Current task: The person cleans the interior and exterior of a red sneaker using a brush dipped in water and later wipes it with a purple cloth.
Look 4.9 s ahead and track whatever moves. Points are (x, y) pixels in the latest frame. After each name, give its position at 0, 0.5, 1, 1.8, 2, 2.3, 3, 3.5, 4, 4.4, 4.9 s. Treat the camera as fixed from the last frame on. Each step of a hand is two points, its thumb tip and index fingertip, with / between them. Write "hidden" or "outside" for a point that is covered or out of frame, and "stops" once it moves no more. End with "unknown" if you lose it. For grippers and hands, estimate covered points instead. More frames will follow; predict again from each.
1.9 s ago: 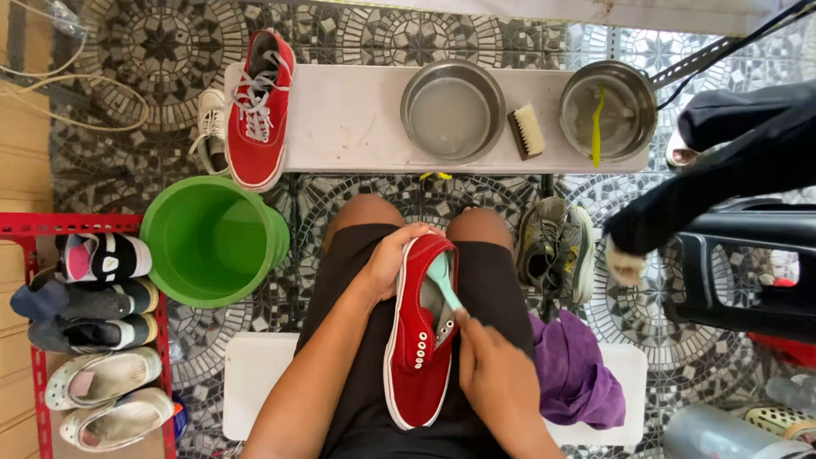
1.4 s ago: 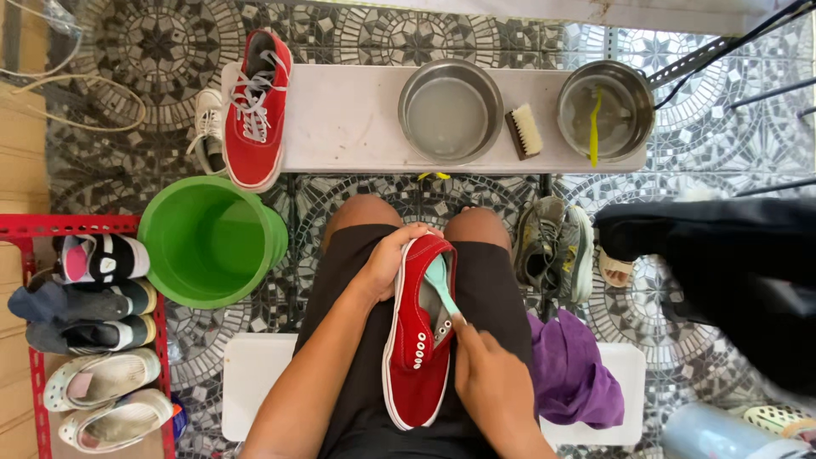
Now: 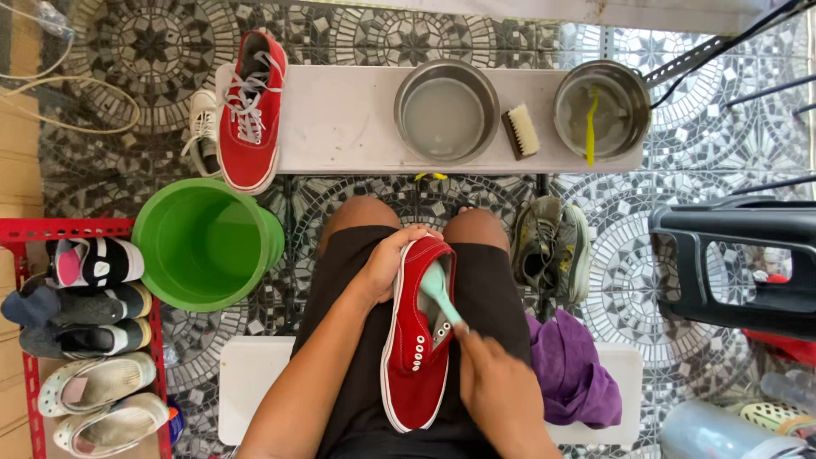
red sneaker without laces: (418, 333) (419, 335) (416, 335) (411, 339) (408, 340) (406, 339) (408, 345) (400, 344) (401, 335) stops
mint green long-handled brush: (446, 303) (449, 303) (444, 305) (410, 306) (402, 304) (435, 337) (557, 278) (622, 154) (615, 143) (621, 142) (625, 145)
left hand: (424, 231)/(441, 241) (426, 232)/(442, 241) (424, 232)/(439, 241) (405, 235)/(427, 244) (403, 236)/(425, 247) (395, 237)/(420, 248) (390, 249)/(421, 253) (372, 271)/(406, 259) (371, 244)/(408, 248) (378, 242)/(409, 248) (369, 238)/(401, 242)
right hand: (463, 354)/(457, 325) (464, 347)/(458, 323) (461, 351)/(455, 328) (423, 344)/(419, 313) (424, 351)/(426, 326) (427, 385)/(438, 372) (573, 331)/(547, 326) (622, 179)/(623, 167) (619, 169)/(616, 157) (625, 172)/(621, 158) (627, 173)/(627, 157)

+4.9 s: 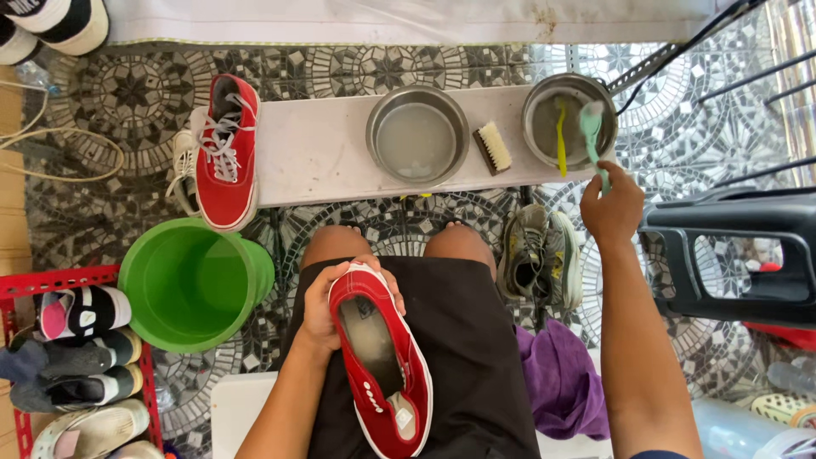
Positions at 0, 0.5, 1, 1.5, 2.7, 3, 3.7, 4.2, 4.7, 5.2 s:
mint green long-handled brush: (594, 150) (596, 147) (425, 158) (435, 150) (443, 332) (408, 342) (404, 349) (405, 356) (414, 349) (415, 350)
left hand: (345, 266)/(378, 268) (357, 262)/(389, 263) (366, 264)/(396, 262) (371, 263)/(398, 261) (367, 259)/(391, 266) (373, 261)/(397, 266) stops
right hand: (599, 177)/(598, 162) (598, 178)/(599, 163) (445, 187)/(436, 175) (453, 182)/(444, 166) (487, 365)/(474, 353) (439, 388)/(426, 361) (434, 394)/(417, 369) (431, 396)/(416, 373) (440, 398)/(429, 375) (439, 385)/(430, 379)

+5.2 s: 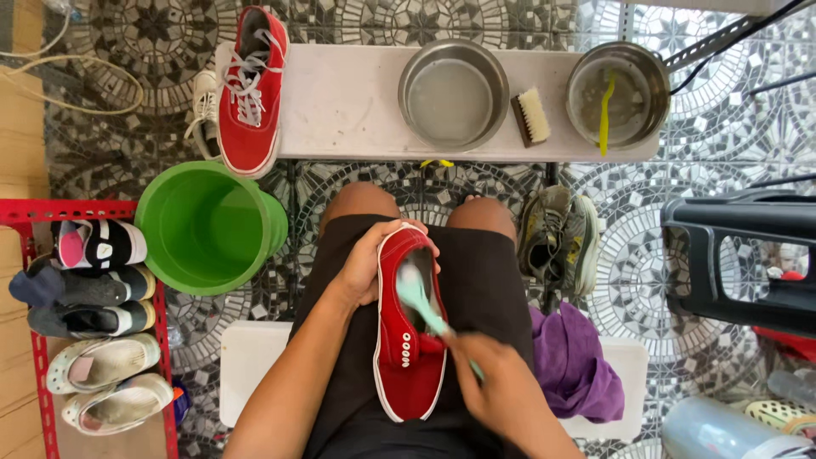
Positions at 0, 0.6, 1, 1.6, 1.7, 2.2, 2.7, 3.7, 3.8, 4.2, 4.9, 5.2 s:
mint green long-handled brush: (432, 317) (445, 366) (431, 298) (440, 322) (448, 356) (442, 348) (480, 323) (445, 362) (434, 378) (495, 331) (637, 134) (627, 129)
left hand: (401, 226)/(426, 236) (401, 226)/(426, 234) (403, 225)/(428, 237) (403, 224)/(427, 234) (406, 225)/(431, 238) (404, 225)/(427, 236) (397, 221)/(424, 233) (401, 223)/(426, 233) (404, 225)/(430, 235) (394, 219)/(428, 227) (386, 207)/(427, 231) (395, 213)/(428, 232)
right hand: (454, 354)/(445, 347) (476, 407)/(456, 388) (449, 344)/(441, 328) (465, 375)/(452, 352) (472, 405)/(461, 380) (470, 406)/(458, 377) (506, 356)/(500, 328) (449, 400)/(464, 396) (446, 408)/(445, 401) (497, 367)/(500, 356) (641, 155)/(641, 146) (635, 154)/(632, 142)

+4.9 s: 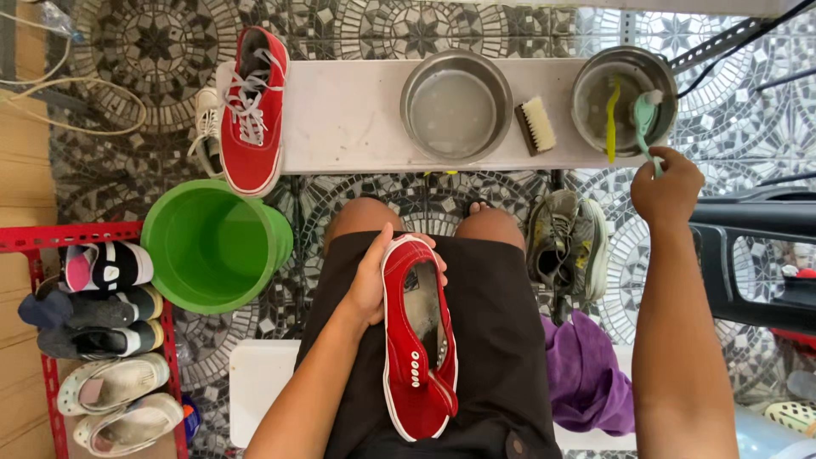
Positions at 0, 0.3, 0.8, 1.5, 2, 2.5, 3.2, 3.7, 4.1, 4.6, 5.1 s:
red sneaker without laces: (420, 338) (419, 337) (419, 338) (419, 339) (418, 341) (409, 339) (402, 343) (394, 343) (390, 339) (396, 345) (397, 346)
mint green long-handled brush: (645, 139) (635, 133) (646, 132) (629, 123) (471, 130) (483, 119) (480, 132) (472, 151) (453, 328) (414, 335) (416, 326)
left hand: (391, 225)/(434, 248) (401, 230)/(435, 249) (403, 231)/(433, 250) (404, 232)/(433, 249) (402, 234)/(438, 244) (392, 234)/(428, 242) (377, 239)/(415, 245) (371, 241)/(405, 243) (362, 241)/(393, 250) (374, 248)/(400, 257) (372, 249)/(400, 256)
right hand: (650, 160)/(650, 150) (644, 159)/(640, 147) (645, 162)/(647, 144) (631, 155)/(631, 139) (492, 159)/(479, 143) (501, 155)/(493, 136) (497, 168)/(492, 151) (499, 184)/(495, 170) (496, 361)/(481, 341) (433, 382)/(424, 360) (433, 367)/(423, 341)

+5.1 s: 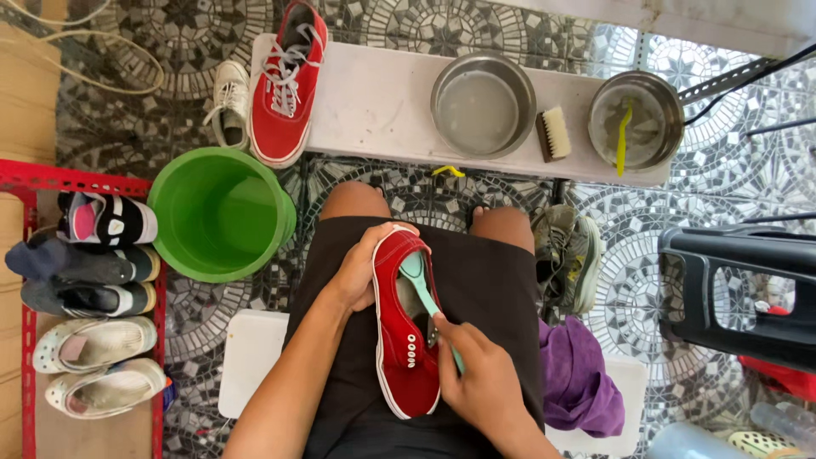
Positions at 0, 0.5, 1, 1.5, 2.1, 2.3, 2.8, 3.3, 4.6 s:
mint green long-handled brush: (430, 303) (439, 298) (448, 294) (456, 287) (456, 301) (459, 330) (460, 294) (454, 289) (445, 357)
left hand: (393, 227)/(419, 236) (402, 225)/(426, 237) (407, 226)/(423, 242) (411, 226)/(420, 243) (411, 229)/(419, 244) (412, 225)/(426, 240) (410, 224)/(430, 243) (409, 227)/(429, 244) (361, 238)/(408, 237)
right hand: (442, 344)/(436, 318) (448, 338)/(441, 312) (447, 333)/(442, 312) (461, 328)/(451, 304) (461, 343)/(449, 321) (470, 396)/(454, 368) (460, 323)/(458, 280) (438, 330)/(433, 311) (468, 394)/(453, 365)

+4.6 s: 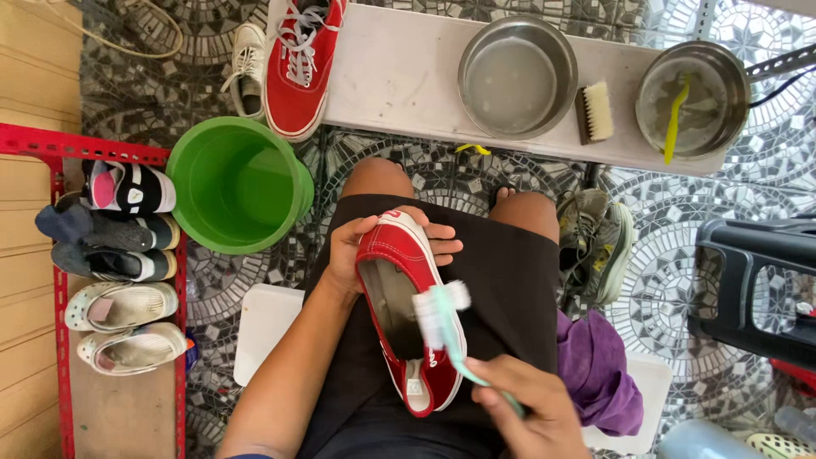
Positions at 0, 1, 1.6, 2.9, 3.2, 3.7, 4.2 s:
mint green long-handled brush: (458, 354) (400, 306) (398, 309) (410, 327) (414, 311) (417, 306) (417, 332)
left hand: (375, 223)/(425, 224) (375, 237)/(428, 234) (368, 218)/(425, 227) (374, 211)/(440, 229) (366, 207)/(438, 227) (375, 209)/(445, 232) (367, 202)/(442, 228)
right hand: (479, 395)/(466, 364) (418, 339)/(403, 305) (425, 359)/(403, 324) (432, 369)/(414, 336) (430, 345)/(413, 313) (431, 338)/(417, 306) (441, 372)/(419, 344)

